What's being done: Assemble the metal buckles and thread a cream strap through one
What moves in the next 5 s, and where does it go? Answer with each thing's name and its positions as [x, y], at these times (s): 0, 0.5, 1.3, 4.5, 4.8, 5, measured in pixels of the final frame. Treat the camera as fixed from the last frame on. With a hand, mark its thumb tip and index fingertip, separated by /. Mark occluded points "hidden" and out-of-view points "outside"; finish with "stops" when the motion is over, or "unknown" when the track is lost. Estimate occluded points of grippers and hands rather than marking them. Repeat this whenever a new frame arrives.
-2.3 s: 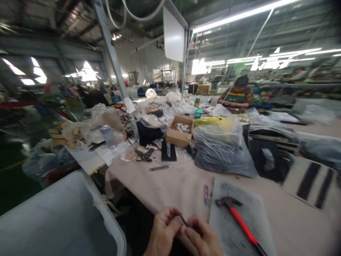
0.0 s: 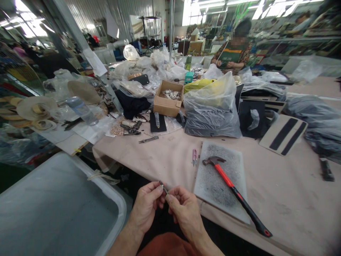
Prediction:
small metal buckle rod: [164, 188] [164, 187] [168, 188] hidden [261, 180] [282, 176]
claw hammer with red and black handle: [232, 187] [232, 187] [232, 187] hidden outside outside
small white plastic block: hidden hidden hidden hidden outside [308, 195]
left hand: [165, 187]/[166, 187] [163, 187]/[165, 186] [168, 190]/[173, 190] unknown
right hand: [166, 195]/[168, 200] [168, 193]/[169, 197] [171, 191]/[168, 189] unknown

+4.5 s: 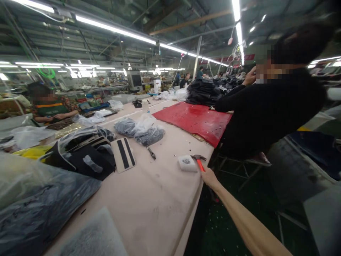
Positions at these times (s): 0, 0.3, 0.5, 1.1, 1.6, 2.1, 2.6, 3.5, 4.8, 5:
small metal buckle rod: hidden [117, 247] [124, 220] [131, 211] [134, 214] [135, 213] [136, 212] [134, 213] [137, 212] [137, 211]
claw hammer with red and black handle: hidden [180, 199] [165, 214] [164, 215] [165, 210] [157, 205] [163, 205] [157, 209] [163, 201] [162, 208]
small white plastic block: hidden [160, 195] [142, 212] stops

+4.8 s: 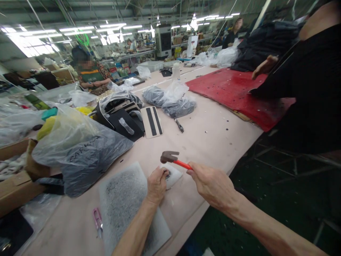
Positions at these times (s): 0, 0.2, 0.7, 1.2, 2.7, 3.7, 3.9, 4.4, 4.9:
claw hammer with red and black handle: [196, 171] [194, 176] [191, 173] [184, 173] [191, 170] [193, 169] [185, 174] [185, 173] [190, 166]
left hand: [166, 172]/[168, 174] [166, 172]/[168, 173] [166, 172]/[169, 173] [162, 170]/[163, 169] [167, 172]/[170, 171] [167, 171]/[170, 169] [166, 171]/[168, 169] [166, 169]/[168, 168] [167, 170]/[170, 170]
right hand: [190, 172]/[188, 170] [189, 175]/[189, 175] [181, 169]/[180, 166] [176, 170]/[178, 173] [185, 166]/[185, 172] [185, 168]/[186, 171] [177, 170]/[178, 172] [176, 170]/[177, 174] [182, 162]/[183, 169]

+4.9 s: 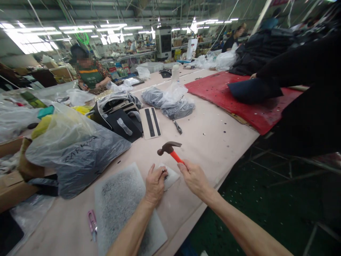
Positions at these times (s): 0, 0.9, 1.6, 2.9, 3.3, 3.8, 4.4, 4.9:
small metal buckle rod: [164, 171] hidden [161, 170] hidden [164, 172] [139, 175] [90, 239] outside
claw hammer with red and black handle: [188, 169] [193, 179] [182, 177] [196, 182] [191, 166] [190, 169] stops
small white plastic block: [170, 176] [170, 176] [170, 176] [170, 176] [170, 176] [160, 173] [162, 166] [162, 166]
left hand: [165, 172]/[168, 172] [166, 173]/[169, 172] [164, 171]/[165, 172] [166, 174]/[169, 173] [166, 174]/[168, 173] [136, 170]/[138, 172] [94, 231]/[88, 234] outside
right hand: [180, 165]/[181, 171] [184, 177]/[185, 179] [173, 172]/[175, 177] [188, 180]/[188, 183] [187, 165]/[184, 156] [159, 180]/[166, 161] [100, 242]/[87, 240] outside

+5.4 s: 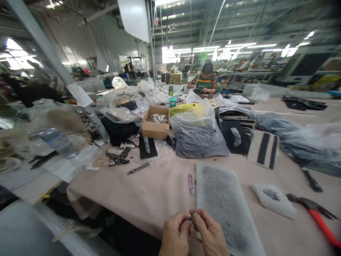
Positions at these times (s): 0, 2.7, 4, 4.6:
small metal buckle rod: [190, 218] [128, 150] [131, 137] [128, 137]
small cream strap piece: hidden hidden [135, 136] [133, 142]
left hand: [188, 222]/[194, 227] [124, 151]/[127, 149] [131, 137]/[133, 138] [129, 135]/[130, 139]
right hand: [194, 214]/[190, 215] [161, 140]/[161, 139] [146, 137]/[145, 134] [133, 142]/[131, 143]

